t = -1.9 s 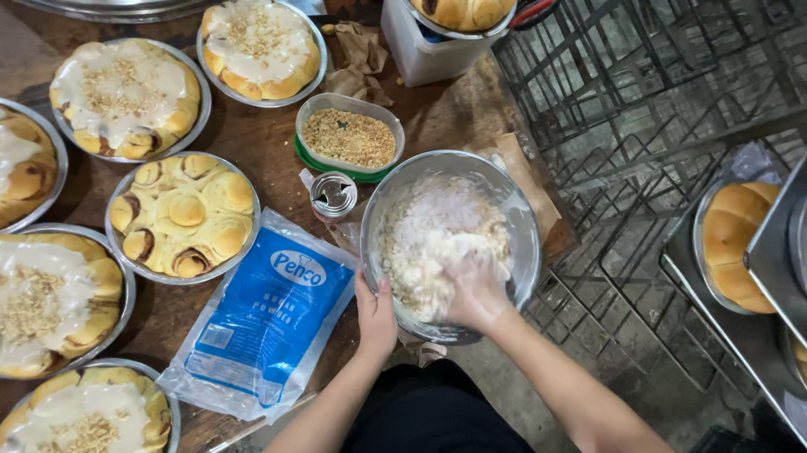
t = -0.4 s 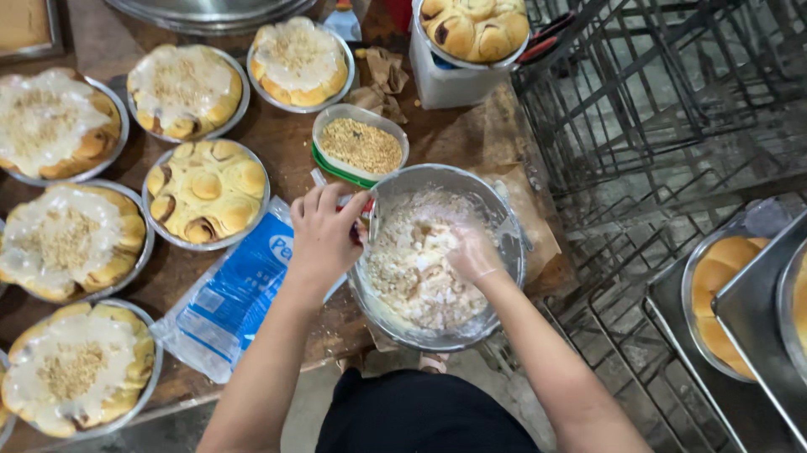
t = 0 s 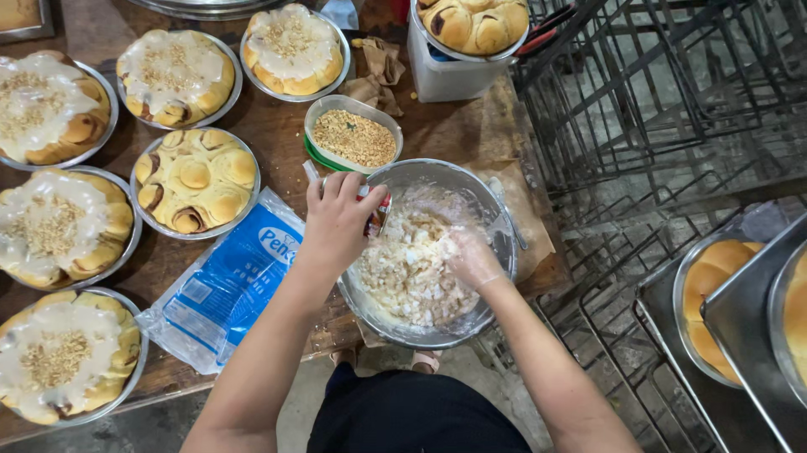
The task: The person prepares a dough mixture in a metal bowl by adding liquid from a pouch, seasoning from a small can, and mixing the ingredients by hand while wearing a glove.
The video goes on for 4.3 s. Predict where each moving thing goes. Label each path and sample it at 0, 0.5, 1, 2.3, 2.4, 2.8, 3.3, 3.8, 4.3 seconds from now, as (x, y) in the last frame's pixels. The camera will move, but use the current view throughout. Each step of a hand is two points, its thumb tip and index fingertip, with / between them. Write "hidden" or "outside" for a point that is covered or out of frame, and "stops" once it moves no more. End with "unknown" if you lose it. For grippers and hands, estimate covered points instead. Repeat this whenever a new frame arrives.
small red tin can: (372, 211) (370, 196) (282, 168) stops
metal mixing bowl: (426, 253) (426, 253) (426, 253) (427, 248) (427, 248) (429, 253) (428, 253) (426, 252) (427, 226)
left hand: (364, 224)/(383, 190) (366, 222)/(369, 167) (303, 180)/(273, 151) (339, 217)/(346, 211) (338, 218)/(343, 211) (339, 217)/(344, 213) (339, 218)/(340, 213) (337, 217)/(342, 214) (336, 208)/(338, 204)
right hand: (451, 256)/(449, 235) (441, 261)/(447, 244) (423, 253)/(429, 220) (420, 274)/(424, 264) (431, 263)/(428, 247) (419, 279)/(407, 257) (377, 268)/(381, 272) (447, 238)/(445, 226) (374, 225)/(389, 217)

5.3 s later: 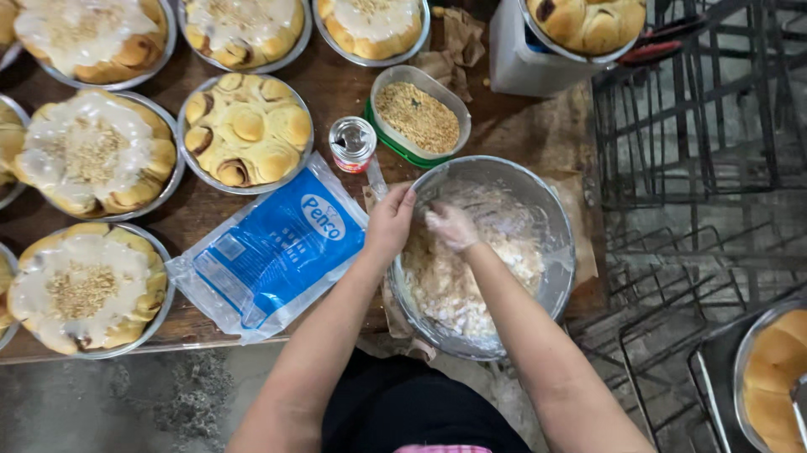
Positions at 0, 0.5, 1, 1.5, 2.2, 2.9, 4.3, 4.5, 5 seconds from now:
metal mixing bowl: (482, 257) (480, 253) (482, 247) (481, 249) (478, 246) (475, 238) (475, 244) (474, 243) (476, 237)
pale dough mixture: (469, 264) (481, 267) (470, 257) (473, 256) (478, 250) (469, 243) (471, 248) (467, 246) (475, 244)
left hand: (414, 192)/(419, 188) (419, 190)/(420, 186) (401, 208)/(404, 204) (399, 218)/(400, 209) (390, 221)/(391, 212) (388, 229)/(387, 220) (388, 238)/(391, 228) stops
right hand: (423, 212)/(427, 204) (440, 302)/(449, 295) (479, 246)/(505, 225) (468, 242)/(473, 218) (433, 272)/(435, 263) (454, 263)/(445, 240) (451, 245)/(455, 235) (476, 232)/(472, 213) (429, 239)/(444, 226)

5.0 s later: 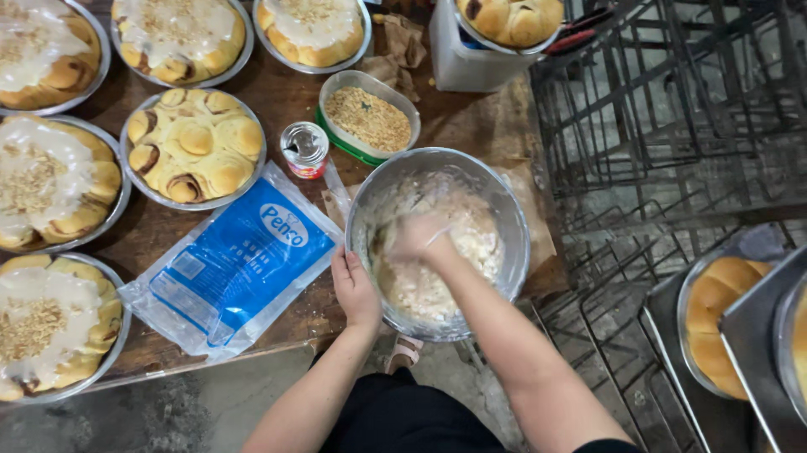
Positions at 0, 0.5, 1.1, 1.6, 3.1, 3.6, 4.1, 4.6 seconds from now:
left hand: (351, 255)/(352, 245) (369, 233)/(355, 215) (358, 249)/(354, 236) (373, 230)/(367, 218) (361, 233)/(358, 220) stops
right hand: (394, 252)/(408, 238) (464, 260)/(475, 233) (394, 244)/(406, 237) (433, 293)/(452, 264) (408, 292)/(401, 267) (410, 257)/(400, 254) (449, 280)/(443, 245) (459, 256)/(460, 235)

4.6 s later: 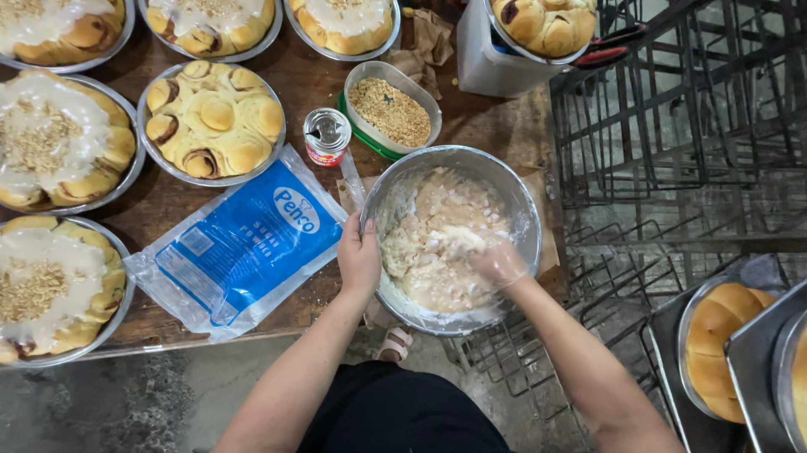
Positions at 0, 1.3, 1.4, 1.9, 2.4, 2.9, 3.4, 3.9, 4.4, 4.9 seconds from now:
left hand: (370, 222)/(370, 212) (372, 222)/(371, 213) (373, 223)/(372, 214) (372, 222)/(372, 213) (371, 223)/(370, 213) (369, 225)/(367, 214) (374, 200)/(371, 190) (366, 204)/(365, 196) (373, 241)/(366, 222) (361, 241)/(360, 232)
right hand: (464, 254)/(467, 233) (473, 237)/(473, 229) (469, 228)/(470, 223) (456, 223)/(459, 214) (431, 234)/(437, 208) (401, 258)/(412, 242) (453, 238)/(471, 205) (389, 233)/(400, 228) (478, 282)/(483, 263) (485, 252)/(481, 240)

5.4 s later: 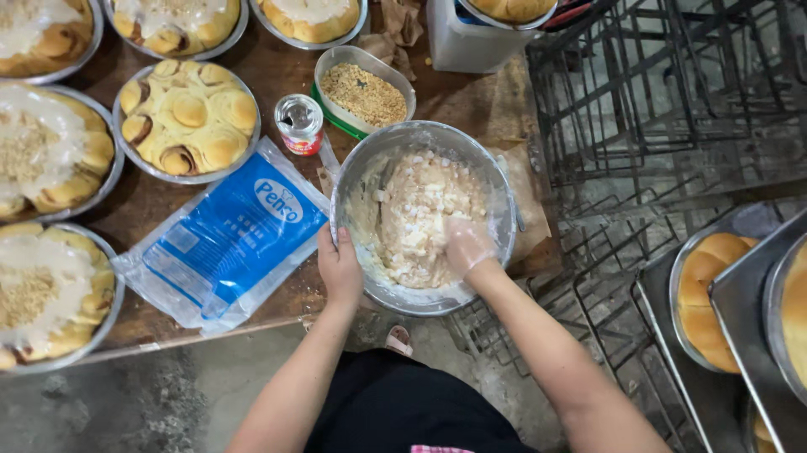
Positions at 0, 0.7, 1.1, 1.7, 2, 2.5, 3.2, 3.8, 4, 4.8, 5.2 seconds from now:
metal mixing bowl: (424, 218) (411, 207) (429, 207) (430, 206) (436, 233) (443, 238) (447, 242) (415, 221) (417, 221) (401, 173) (401, 168)
pale dough mixture: (424, 220) (414, 215) (438, 222) (429, 215) (430, 226) (427, 232) (446, 245) (426, 240) (426, 239) (410, 183) (413, 192)
left hand: (342, 231)/(339, 219) (341, 232)/(332, 219) (368, 166)/(355, 144) (350, 190)/(350, 179) (347, 220)/(340, 209) (351, 241)/(343, 229) (364, 195)/(360, 190) (342, 184)/(343, 178) (343, 179)/(342, 175) (353, 164)/(345, 158) (350, 158)/(347, 162)
right hand: (452, 242)/(449, 231) (439, 238)/(438, 231) (472, 234)/(485, 206) (395, 204)/(402, 196) (400, 249)/(391, 247) (435, 234)/(424, 224) (399, 236)/(399, 229) (442, 200)/(442, 186) (419, 175)/(420, 165) (379, 185)/(381, 178) (372, 191)/(384, 197)

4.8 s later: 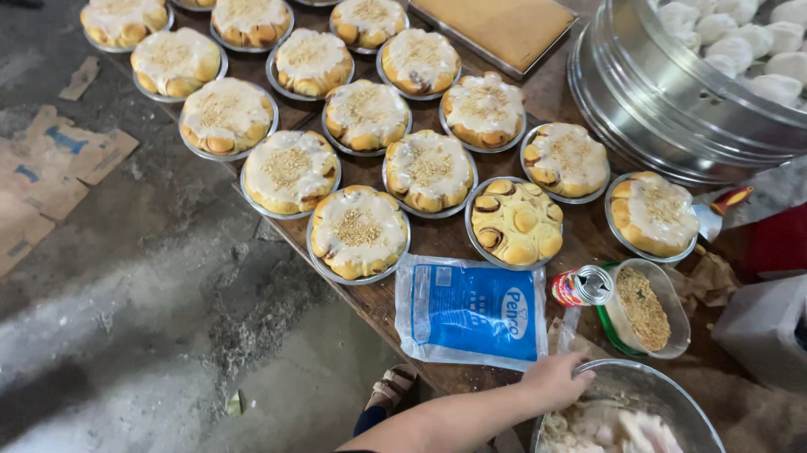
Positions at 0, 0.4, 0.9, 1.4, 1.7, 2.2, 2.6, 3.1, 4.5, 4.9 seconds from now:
metal mixing bowl: (627, 425) (633, 424) outside outside outside outside outside outside outside outside
pale dough mixture: (615, 432) (605, 436) (617, 452) outside outside outside outside outside outside outside
left hand: (590, 374)/(583, 359) (592, 368)/(583, 364) (581, 364)/(578, 358) (551, 384)/(549, 370) (561, 383)/(562, 376) (566, 395)/(566, 390) (554, 385)/(554, 376) (582, 375)/(579, 365) (559, 367)/(553, 361) (564, 372)/(560, 363)
right hand: (584, 401)/(589, 395) (568, 394)/(571, 407) outside outside outside (573, 424)/(584, 429) outside (615, 449)/(625, 452) outside outside

